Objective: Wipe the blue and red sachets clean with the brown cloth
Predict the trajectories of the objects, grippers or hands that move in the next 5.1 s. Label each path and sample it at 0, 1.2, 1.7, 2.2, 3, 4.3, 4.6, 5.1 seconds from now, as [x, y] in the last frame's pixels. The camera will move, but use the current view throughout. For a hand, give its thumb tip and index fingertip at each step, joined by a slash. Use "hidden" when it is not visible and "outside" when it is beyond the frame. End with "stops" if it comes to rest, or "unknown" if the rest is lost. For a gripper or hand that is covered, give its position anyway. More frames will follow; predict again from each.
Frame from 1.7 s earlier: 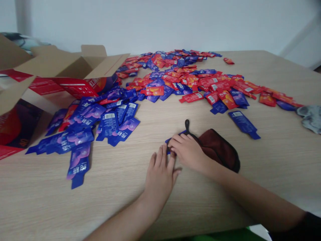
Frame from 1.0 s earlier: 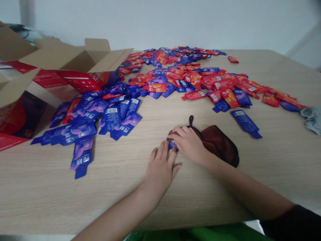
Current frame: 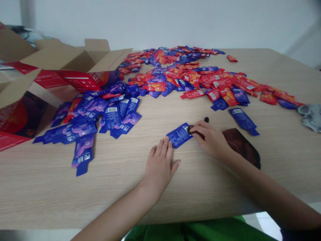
brown cloth: [234, 144] [232, 143] [205, 143] [202, 143] [208, 142] [194, 137] [211, 136] [206, 138]
blue sachet: [179, 136] [180, 128] [174, 134] [169, 135] [171, 134] [167, 135] [173, 132] [172, 134]
left hand: [178, 160]/[171, 143] [173, 131]/[172, 133] [170, 156]/[169, 143] [170, 158]/[167, 142] [170, 158]/[165, 141] [169, 157]/[166, 140] [168, 157]/[166, 141] [165, 153]/[165, 140]
right hand: [194, 134]/[189, 134] [221, 131]/[220, 120] [192, 126]/[188, 110] [183, 128]/[179, 123] [188, 129]/[183, 123] [171, 134]/[165, 125] [192, 124]/[187, 115] [185, 130]/[179, 121]

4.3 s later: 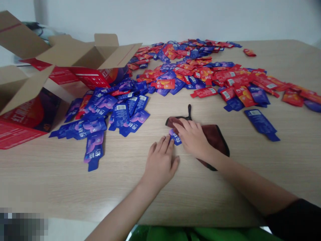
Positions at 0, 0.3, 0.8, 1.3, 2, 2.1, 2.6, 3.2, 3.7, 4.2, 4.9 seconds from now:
brown cloth: [204, 139] [223, 139] [217, 141] [194, 135] [187, 124] [201, 127] [210, 133] [246, 161] [213, 141] [232, 145] [205, 142]
blue sachet: [176, 137] [183, 133] [182, 135] [149, 130] [139, 124] stops
red sachet: [165, 84] [165, 84] [165, 84] [165, 84] [165, 84] [165, 84] [171, 92] [201, 136] [189, 144] [198, 138] [197, 139]
left hand: [177, 158]/[174, 141] [177, 158]/[174, 141] [173, 154]/[173, 141] [164, 143]/[158, 129] [156, 113]/[156, 104] [171, 99]/[171, 91] [176, 95]/[173, 90] [191, 151]/[190, 131] [191, 163]/[189, 146] [190, 161]/[189, 145] [189, 159]/[183, 143]
right hand: [180, 135]/[173, 125] [202, 125]/[197, 115] [195, 132]/[188, 122] [171, 128]/[166, 120] [169, 114]/[163, 108] [184, 113]/[178, 107] [204, 121]/[197, 114] [235, 139]/[228, 131] [189, 140]/[183, 130] [213, 132]/[207, 122] [184, 138]/[179, 128]

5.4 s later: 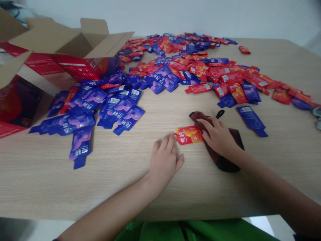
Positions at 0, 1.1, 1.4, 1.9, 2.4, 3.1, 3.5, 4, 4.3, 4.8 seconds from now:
brown cloth: [221, 142] [194, 135] [211, 139] [196, 139] [215, 136] [220, 139] [203, 139] [198, 134] [214, 138] [198, 135]
red sachet: [189, 135] [181, 137] [185, 136] [187, 136] [189, 136] [190, 135] [180, 138] [183, 136] [185, 137] [187, 136]
right hand: [204, 130]/[200, 120] [183, 124]/[177, 114] [192, 133]/[188, 120] [176, 133]/[169, 122] [202, 121]/[199, 110] [206, 125]/[201, 115] [181, 134]/[177, 124] [186, 129]/[177, 120] [194, 134]/[189, 123] [179, 134]/[171, 125]

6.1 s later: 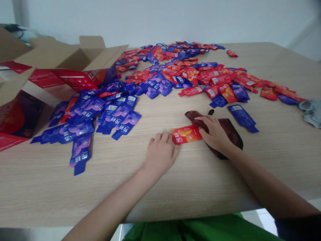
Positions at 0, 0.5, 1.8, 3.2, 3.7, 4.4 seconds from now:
brown cloth: [218, 135] [218, 130] [215, 136] [215, 136] [192, 137] [197, 136]
red sachet: [186, 135] [191, 138] [185, 137] [184, 138] [181, 139] [175, 142]
left hand: [177, 146]/[173, 138] [177, 138]/[178, 135] [177, 157]/[175, 140] stops
right hand: [201, 127]/[195, 120] [212, 122]/[210, 112] [197, 130]/[192, 122] [196, 133]/[190, 122] [174, 139]/[168, 128] [175, 139]/[171, 129]

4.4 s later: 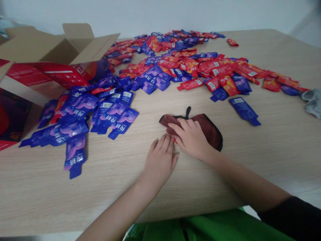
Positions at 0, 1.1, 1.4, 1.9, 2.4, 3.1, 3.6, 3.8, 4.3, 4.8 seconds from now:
brown cloth: [198, 133] [198, 131] [198, 136] [191, 137] [206, 131] [203, 127] [208, 130] [205, 127] [211, 132] [195, 132]
red sachet: [175, 139] [182, 135] [176, 137] [180, 135] [184, 134] [182, 134] [181, 134] [182, 134] [182, 133] [175, 140]
right hand: [175, 137]/[170, 126] [192, 123]/[184, 111] [179, 132]/[174, 124] [172, 132]/[165, 125] [194, 122]/[190, 113] [190, 119]/[187, 110] [188, 124]/[186, 117] [190, 120]/[188, 113] [192, 126]/[188, 121] [174, 134]/[170, 127]

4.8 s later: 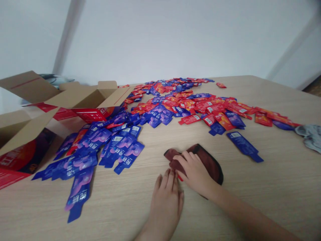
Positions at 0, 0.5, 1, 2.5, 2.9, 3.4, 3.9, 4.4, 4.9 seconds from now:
brown cloth: [199, 167] [201, 170] [225, 173] [205, 148] [231, 162] [237, 167] [192, 156] [196, 153] [209, 156]
red sachet: [180, 177] [181, 173] [184, 170] [131, 146] stops
blue sachet: [155, 120] [155, 120] [155, 120] [156, 121] [188, 156] [183, 156] [173, 165] [181, 159] [181, 159]
left hand: [181, 191]/[178, 174] [182, 191]/[179, 174] [181, 187]/[177, 170] [168, 128]/[161, 122] [196, 172]/[199, 159] [175, 174]/[176, 161] [178, 178]/[175, 165] [178, 178]/[174, 161] [179, 178]/[173, 162]
right hand: [178, 169]/[174, 161] [184, 166]/[178, 158] [202, 167]/[197, 157] [192, 151]/[185, 143] [214, 162]/[207, 152] [217, 162]/[212, 152] [171, 159]/[169, 151] [186, 147]/[182, 140] [190, 152]/[188, 145]

